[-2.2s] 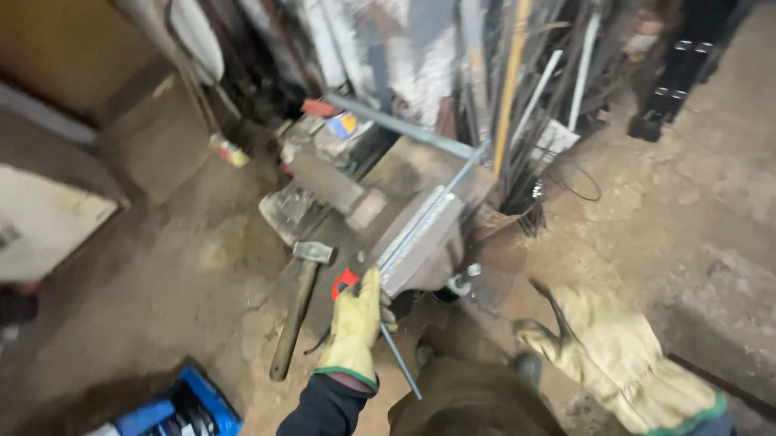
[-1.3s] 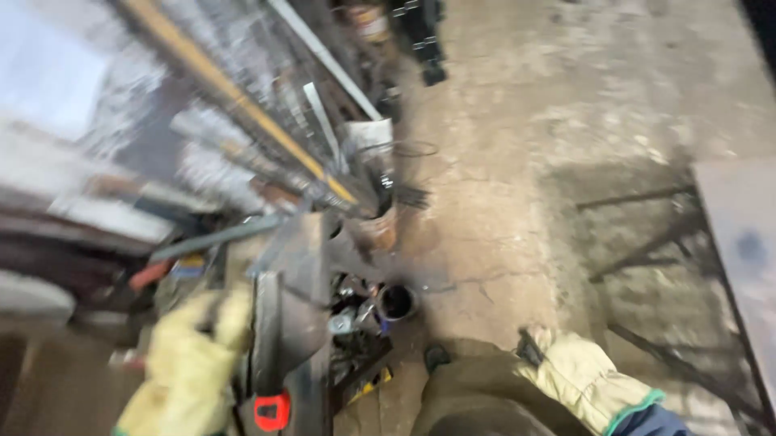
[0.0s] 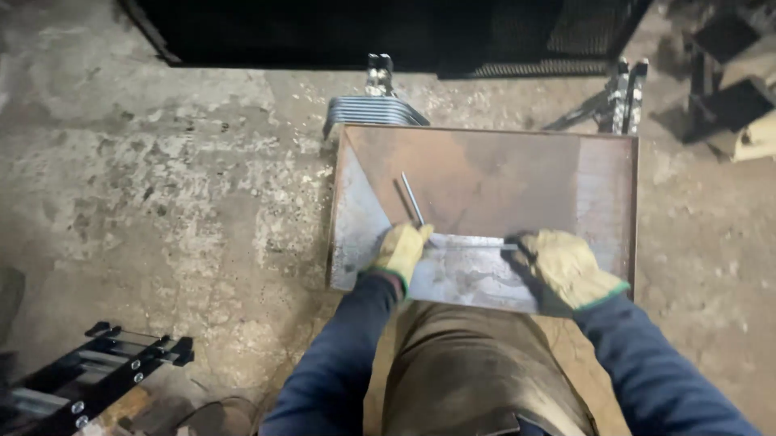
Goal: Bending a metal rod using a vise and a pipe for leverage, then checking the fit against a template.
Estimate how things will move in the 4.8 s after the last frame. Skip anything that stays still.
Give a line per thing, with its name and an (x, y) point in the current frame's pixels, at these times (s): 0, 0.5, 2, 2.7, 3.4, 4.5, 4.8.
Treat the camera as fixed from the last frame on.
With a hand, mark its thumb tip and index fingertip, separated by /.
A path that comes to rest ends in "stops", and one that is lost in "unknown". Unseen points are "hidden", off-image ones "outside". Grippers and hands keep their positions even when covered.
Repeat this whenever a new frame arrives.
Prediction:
bent metal rod: (463, 246) (471, 213) (467, 214) (470, 213) (469, 217) (452, 256) (444, 422)
left hand: (431, 229)/(423, 234) (433, 196)/(411, 202) (428, 196)/(415, 217) (423, 194)/(411, 214) (409, 184)/(411, 210) (440, 244)/(446, 247) outside/(433, 432)
right hand: (512, 257)/(519, 246) (547, 222)/(547, 205) (545, 222)/(545, 208) (551, 225)/(548, 214) (550, 229)/(546, 220) (553, 278)/(530, 268) (514, 367)/(501, 362)

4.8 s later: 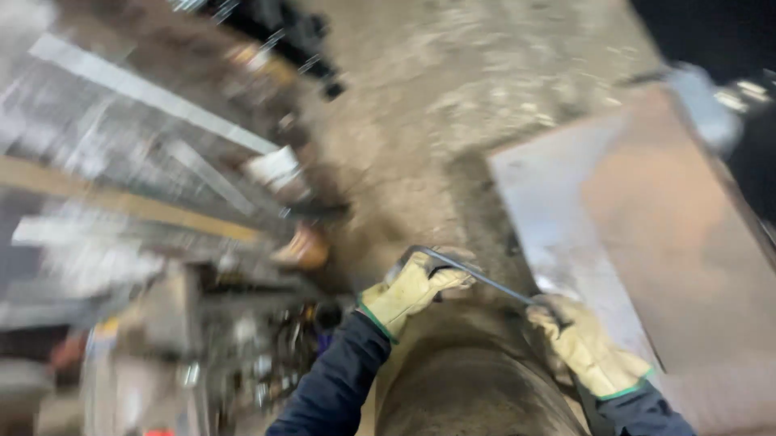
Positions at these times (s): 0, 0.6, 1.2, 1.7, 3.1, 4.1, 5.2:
bent metal rod: (467, 271) (229, 394) (127, 397) (126, 388) (112, 393) (114, 402) (111, 407)
steel vise handle: hidden (160, 403) (160, 403) (160, 403) (112, 362) (229, 403) (234, 409)
left hand: (458, 272)/(464, 259) outside outside outside outside outside outside
right hand: (538, 318)/(531, 308) (212, 362)/(210, 348) (69, 383)/(70, 359) (75, 381)/(67, 361) (117, 321)/(125, 312) (243, 429)/(243, 422) (162, 329)/(168, 310)

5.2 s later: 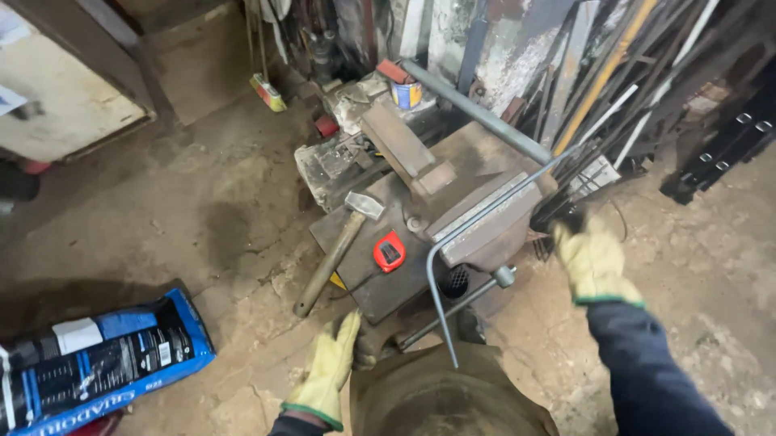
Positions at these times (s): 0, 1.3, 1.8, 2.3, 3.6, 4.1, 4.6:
gray steel pipe: (478, 113) (639, 280) outside (459, 412) outside (517, 399) (524, 183)
left hand: (357, 317)/(355, 321) outside unknown
right hand: (554, 231)/(571, 226) (607, 390)/(599, 384) outside outside outside outside (562, 275)/(574, 259)

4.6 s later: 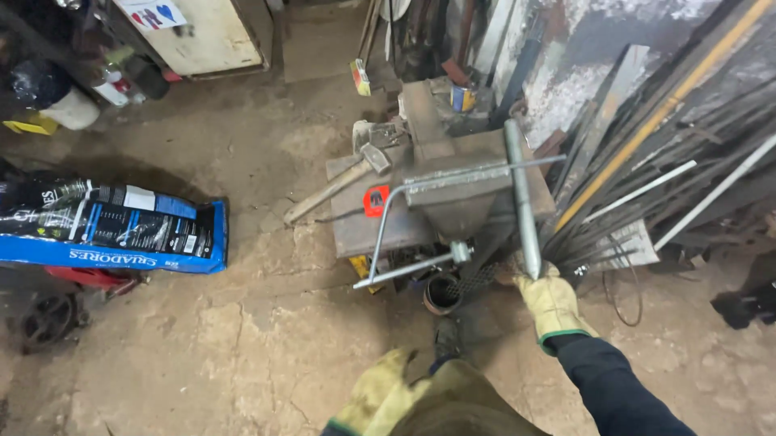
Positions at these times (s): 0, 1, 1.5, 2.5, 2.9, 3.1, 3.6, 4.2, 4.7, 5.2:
bent metal rod: (443, 178) (443, 178) (455, 181) outside outside outside outside outside outside outside
gray steel pipe: (523, 197) (495, 125) (495, 125) (495, 125) hidden hidden hidden hidden hidden hidden
steel vise handle: (406, 269) (406, 269) (432, 268) hidden hidden hidden hidden hidden hidden hidden
left hand: (429, 386)/(412, 349) (342, 246)/(342, 244) (406, 183)/(404, 200) (488, 382)/(474, 363) outside outside outside outside outside outside
right hand: (516, 281)/(535, 274) (548, 207)/(561, 219) (437, 268)/(435, 248) outside outside outside outside outside outside outside

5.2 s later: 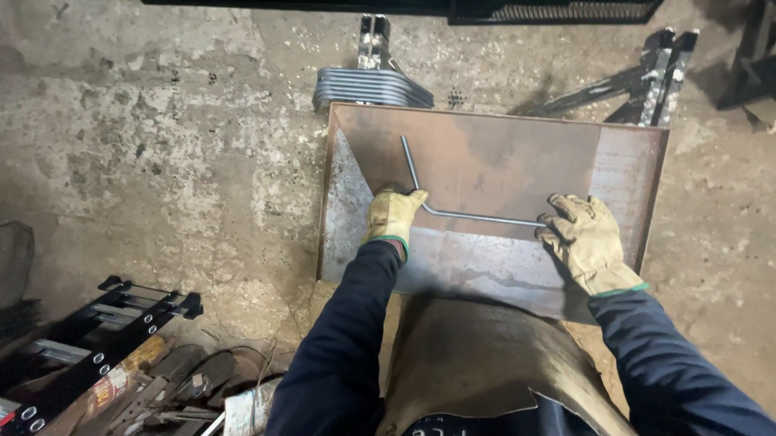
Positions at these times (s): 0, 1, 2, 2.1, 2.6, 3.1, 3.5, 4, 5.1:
bent metal rod: (464, 216) (465, 216) (462, 219) (463, 218) (462, 221) (426, 267) outside outside outside
left hand: (424, 191)/(402, 195) (424, 192)/(402, 198) (423, 194)/(402, 202) (418, 190)/(402, 211) (376, 267)/(378, 280) (458, 413)/(449, 402) outside outside outside
right hand: (545, 239)/(543, 221) (551, 241)/(550, 224) (546, 240)/(547, 222) (535, 240)/(545, 213) (509, 225)/(507, 218) (465, 301)/(455, 303) outside outside outside

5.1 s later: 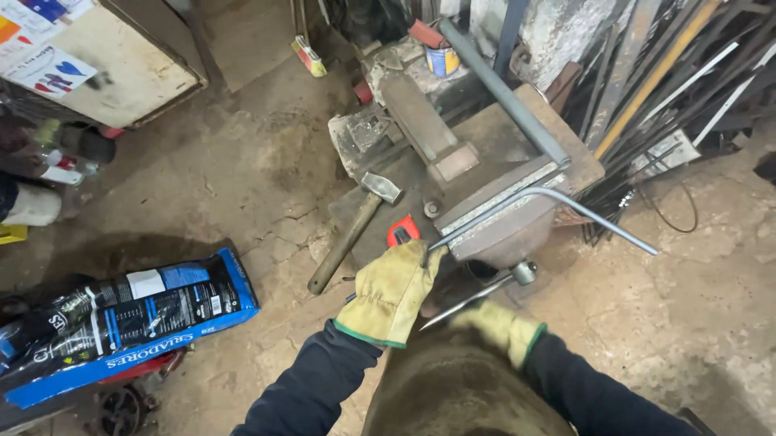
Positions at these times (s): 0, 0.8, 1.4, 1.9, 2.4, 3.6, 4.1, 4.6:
red tape measure: (403, 233) (414, 226) (395, 302) (351, 397) (304, 360) (387, 267) hidden hidden
steel vise handle: (470, 300) (433, 324) (433, 324) (433, 324) (433, 324) (433, 324) (474, 300) (564, 246)
left hand: (441, 252)/(421, 260) (403, 245)/(398, 225) (379, 338)/(375, 283) (333, 429)/(348, 363) (305, 367)/(307, 359) (377, 247)/(365, 232) (441, 255)/(431, 259) (444, 251)/(431, 252)
right hand: (462, 323)/(452, 327) (479, 350)/(474, 328) (429, 360)/(434, 335) (390, 383)/(394, 374) (462, 289)/(449, 306) (453, 351)/(462, 337) (413, 350)/(405, 326) (550, 245)/(549, 237)

